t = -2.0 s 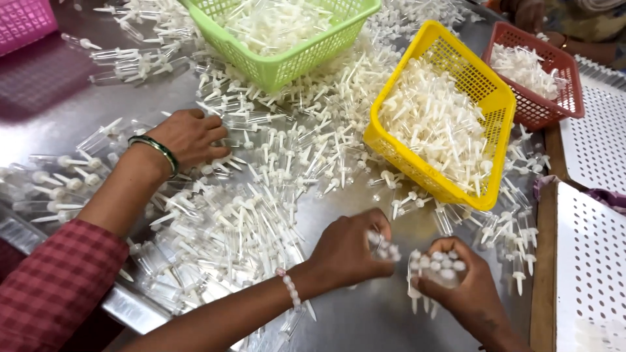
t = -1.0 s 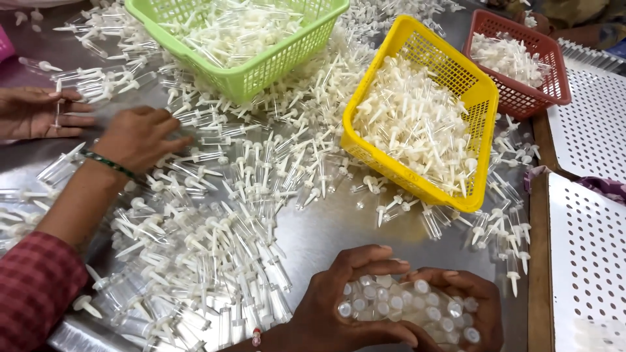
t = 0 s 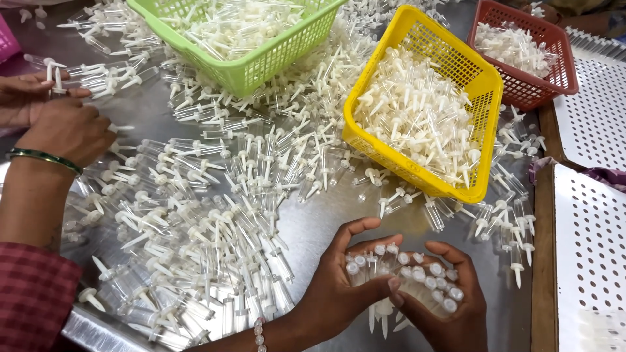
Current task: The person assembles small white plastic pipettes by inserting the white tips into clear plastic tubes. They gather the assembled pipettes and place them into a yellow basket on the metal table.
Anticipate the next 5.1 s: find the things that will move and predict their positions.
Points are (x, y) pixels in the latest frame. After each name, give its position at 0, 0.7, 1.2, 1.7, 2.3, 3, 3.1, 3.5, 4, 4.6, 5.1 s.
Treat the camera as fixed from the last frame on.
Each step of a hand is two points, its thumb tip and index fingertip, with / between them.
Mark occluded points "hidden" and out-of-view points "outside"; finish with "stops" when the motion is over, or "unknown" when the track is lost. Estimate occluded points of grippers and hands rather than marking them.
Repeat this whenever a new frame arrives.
large bunch of white-tipped pipettes: (403, 279) (408, 292) (410, 286) (406, 281) (404, 280) (403, 281) (403, 282) (399, 278) (395, 284) (394, 292) (383, 246)
left hand: (395, 284)/(376, 224) (401, 303)/(385, 220) (400, 295)/(403, 251) (400, 288)/(394, 255) (398, 286)/(377, 255) (395, 284)/(377, 244) (394, 281)/(378, 238) (378, 260)/(372, 231) (378, 264)/(371, 237) (380, 260)/(384, 264) (372, 234)/(369, 214)
right hand: (395, 295)/(429, 249) (398, 301)/(445, 259) (399, 297)/(443, 257) (395, 296)/(437, 253) (395, 295)/(434, 254) (394, 294)/(434, 256) (395, 294)/(435, 255) (403, 290)/(429, 250) (407, 282)/(412, 251) (423, 263)/(399, 265) (405, 221)/(382, 221)

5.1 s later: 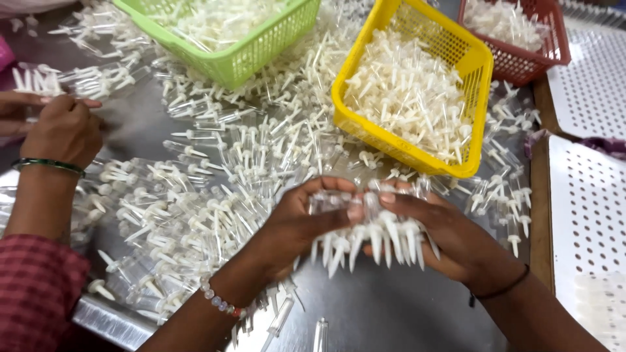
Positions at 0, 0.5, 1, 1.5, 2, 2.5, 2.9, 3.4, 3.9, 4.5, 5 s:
large bunch of white-tipped pipettes: (370, 227) (376, 159) (377, 152) (365, 158) (370, 167) (370, 167) (368, 167) (369, 170) (371, 173) (373, 183) (373, 186)
left hand: (356, 214)/(356, 194) (369, 153)/(366, 116) (370, 142)/(365, 106) (360, 148)/(357, 118) (351, 153)/(352, 129) (348, 144)/(354, 132) (348, 146)/(354, 132) (348, 149)/(354, 136) (351, 153)/(355, 138) (380, 194)/(367, 159) (374, 203)/(369, 174)
right hand: (392, 201)/(372, 202) (406, 135)/(380, 109) (410, 125)/(381, 105) (398, 129)/(373, 124) (395, 135)/(375, 135) (397, 133)/(377, 135) (395, 136)/(373, 139) (393, 140)/(373, 138) (389, 147)/(373, 142) (376, 168)/(371, 154) (380, 175)/(372, 155)

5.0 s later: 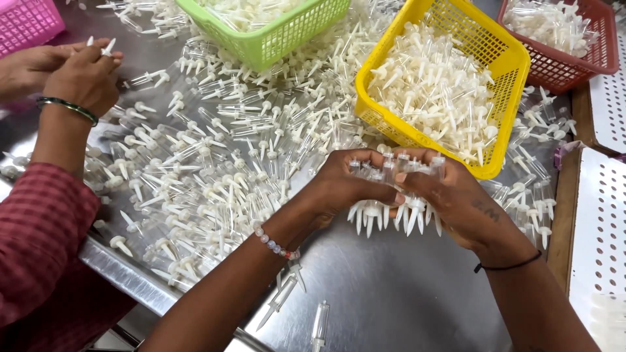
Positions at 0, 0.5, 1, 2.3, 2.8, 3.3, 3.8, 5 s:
large bunch of white-tipped pipettes: (394, 188) (399, 186) (406, 189) (505, 71) (501, 147) (495, 98) hidden hidden
single white-tipped clear pipette: hidden hidden hidden hidden hidden (396, 156) (383, 159) outside
left hand: (395, 204)/(391, 176) (396, 186)/(390, 168) (400, 192)/(392, 173) outside/(454, 1) (453, 166)/(431, 172) (382, 188)/(387, 190) (370, 196)/(378, 204) (408, 331)/(420, 319)
right hand: (403, 177)/(396, 157) (412, 174)/(403, 164) (412, 179)/(415, 165) (510, 33)/(501, 37) (498, 112)/(492, 106) (480, 78)/(488, 65) (457, 15)/(473, 16) outside

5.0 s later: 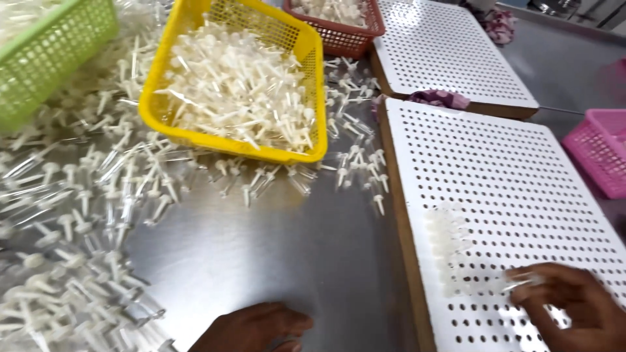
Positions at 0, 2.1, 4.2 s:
yellow plastic basket: (237, 78) hidden (238, 120)
right hand: (524, 291)/(534, 269) (249, 67)/(244, 61) unknown

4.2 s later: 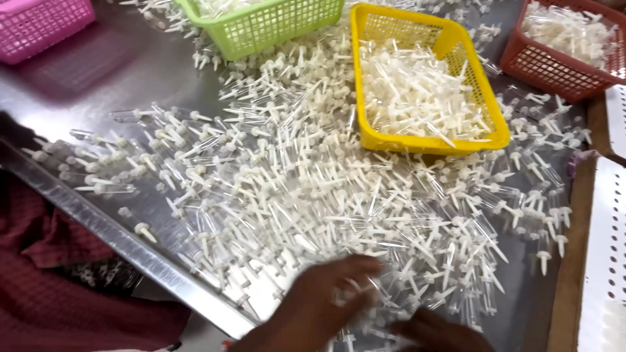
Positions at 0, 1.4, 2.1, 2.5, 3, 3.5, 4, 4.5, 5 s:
small bunch of white-tipped pipettes: (354, 291) (359, 247) (321, 218) (298, 204) (322, 224) (336, 231) (306, 224) (329, 229) (313, 211)
left hand: (358, 279)/(364, 262) (373, 301)/(372, 204) (316, 188)/(339, 187) (297, 182)/(310, 179) (345, 219)/(359, 205) (357, 235)/(372, 214) (317, 197)/(318, 204) (337, 211)/(352, 204) (321, 196)/(327, 191)

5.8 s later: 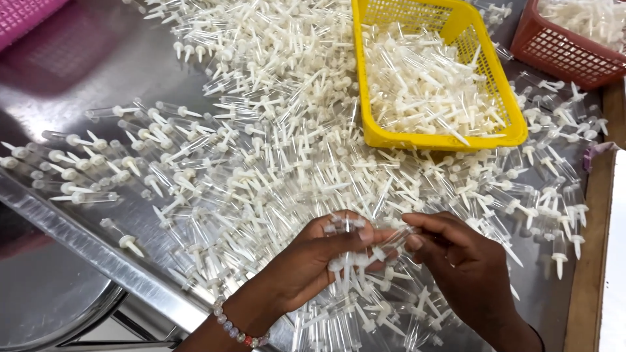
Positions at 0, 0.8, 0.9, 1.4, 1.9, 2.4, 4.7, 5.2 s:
small bunch of white-tipped pipettes: (354, 248) (343, 238) (342, 237) (356, 245) (326, 224) (320, 229) (315, 237) (324, 249)
left hand: (362, 227)/(372, 228) (344, 217)/(361, 203) (340, 216)/(358, 202) (364, 228)/(370, 207) (326, 197)/(333, 196) (323, 198)/(320, 205) (323, 199)/(330, 204) (339, 223)/(352, 206)
right hand: (412, 245)/(410, 220) (423, 257)/(421, 257) (442, 237)/(440, 242) (394, 267)/(406, 281) (394, 285)/(399, 271) (418, 265)/(423, 255) outside outside

